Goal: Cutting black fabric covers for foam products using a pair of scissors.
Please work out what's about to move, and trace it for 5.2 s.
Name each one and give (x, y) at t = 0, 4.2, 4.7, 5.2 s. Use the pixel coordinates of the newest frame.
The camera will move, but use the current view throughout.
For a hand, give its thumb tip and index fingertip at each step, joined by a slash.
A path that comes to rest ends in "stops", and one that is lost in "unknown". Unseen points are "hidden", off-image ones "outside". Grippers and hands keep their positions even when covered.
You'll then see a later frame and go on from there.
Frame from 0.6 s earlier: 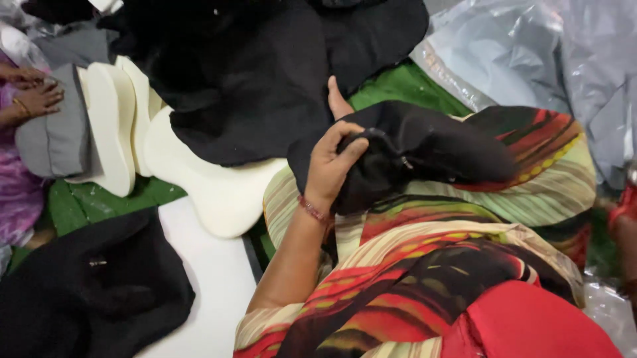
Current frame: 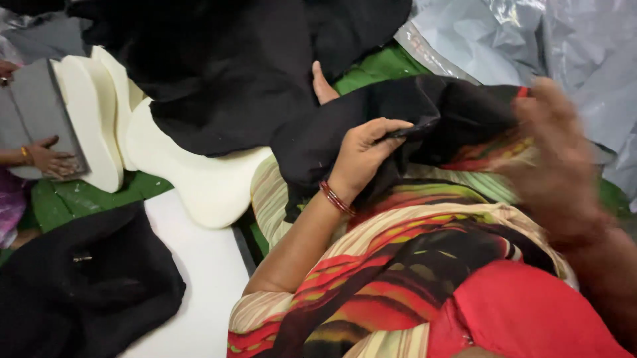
black fabric zippered cover: (85, 283) outside outside (333, 123)
left hand: (400, 141)/(408, 129) (39, 314)/(45, 305) (22, 243)/(37, 227) (420, 146)/(414, 135)

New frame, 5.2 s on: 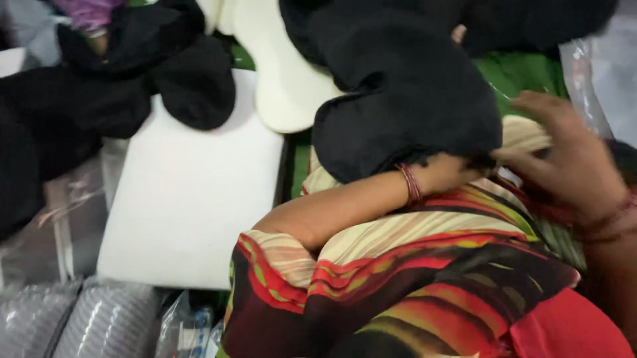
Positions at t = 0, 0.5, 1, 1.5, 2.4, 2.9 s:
black fabric zippered cover: (413, 104) (508, 79) (521, 108) (530, 126) (510, 130) (520, 124)
left hand: (490, 174)/(487, 160) (562, 162)/(526, 148) (439, 34)/outside (455, 143)/(463, 113) (447, 180)/(441, 168) (450, 179)/(445, 170)
right hand: (508, 150)/(536, 97) (533, 137)/(607, 87) unknown

